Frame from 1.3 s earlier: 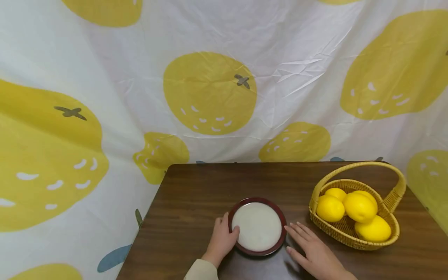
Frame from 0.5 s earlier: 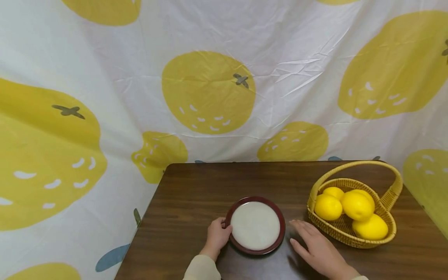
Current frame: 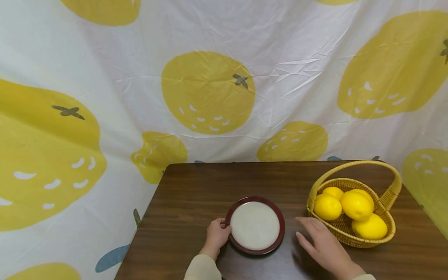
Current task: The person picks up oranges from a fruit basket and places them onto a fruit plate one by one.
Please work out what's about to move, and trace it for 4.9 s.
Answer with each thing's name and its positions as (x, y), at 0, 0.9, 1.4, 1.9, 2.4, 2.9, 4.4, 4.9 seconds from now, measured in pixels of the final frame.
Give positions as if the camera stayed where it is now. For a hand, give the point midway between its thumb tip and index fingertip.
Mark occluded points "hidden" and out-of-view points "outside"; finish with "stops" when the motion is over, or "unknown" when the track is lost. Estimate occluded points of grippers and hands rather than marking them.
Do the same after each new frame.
right hand: (288, 220) (297, 214) (301, 212) (303, 210) (306, 208) (310, 205) (321, 202) (326, 201)

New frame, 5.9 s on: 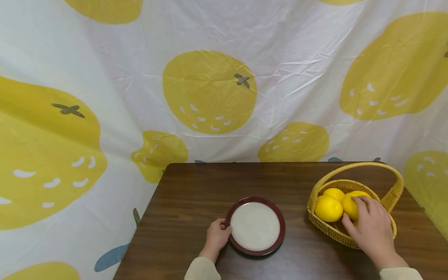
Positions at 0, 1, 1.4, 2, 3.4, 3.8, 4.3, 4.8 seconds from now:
yellow lemon-like citrus fruit: (358, 207) (357, 206) (357, 205) (356, 203) (349, 203) (344, 206) (339, 208) (332, 208)
right hand: (337, 203) (344, 202) (346, 202) (345, 201) (337, 201) (332, 203) (327, 205) (321, 205)

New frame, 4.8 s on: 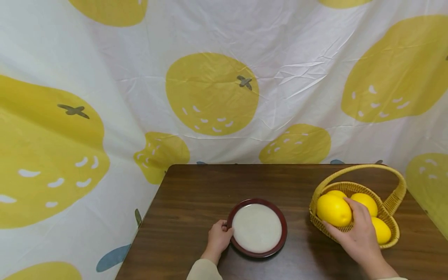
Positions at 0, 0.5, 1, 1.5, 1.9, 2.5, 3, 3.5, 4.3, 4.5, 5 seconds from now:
yellow lemon-like citrus fruit: (334, 210) (327, 212) (321, 214) (312, 216) (307, 220) (303, 223) (300, 226) (297, 226) (291, 225) stops
right hand: (323, 207) (317, 208) (310, 210) (302, 212) (298, 215) (294, 218) (291, 220) (287, 220) (282, 220) stops

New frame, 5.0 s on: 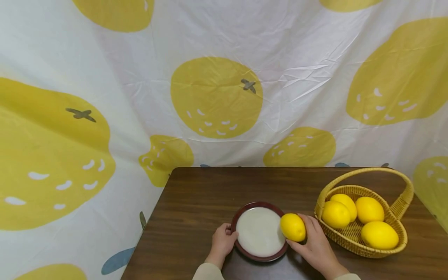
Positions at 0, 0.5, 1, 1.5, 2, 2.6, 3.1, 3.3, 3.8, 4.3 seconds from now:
yellow lemon-like citrus fruit: (293, 227) (289, 225) (286, 224) (284, 224) (282, 223) (280, 221) (279, 219) (279, 219) (278, 217) (277, 215)
right hand: (284, 221) (281, 220) (279, 219) (277, 218) (275, 218) (274, 215) (273, 214) (273, 213) (272, 212) (271, 210)

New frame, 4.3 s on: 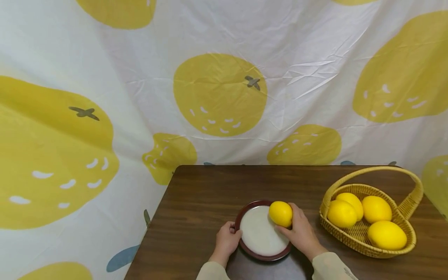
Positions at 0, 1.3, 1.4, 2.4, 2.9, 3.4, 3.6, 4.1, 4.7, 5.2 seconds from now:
yellow lemon-like citrus fruit: (281, 214) (280, 219) (280, 219) (280, 222) (280, 224) (279, 228) stops
right hand: (275, 209) (276, 212) (276, 212) (281, 215) (283, 215) (285, 216) (286, 216) (288, 216) (291, 217) (295, 217)

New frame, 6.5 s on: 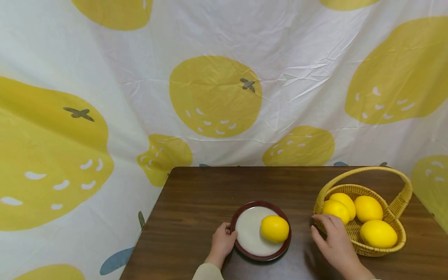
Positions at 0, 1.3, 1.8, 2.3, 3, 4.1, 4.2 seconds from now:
right hand: (303, 217) (317, 214) (320, 214) (324, 213) (325, 210) (321, 208) (321, 208)

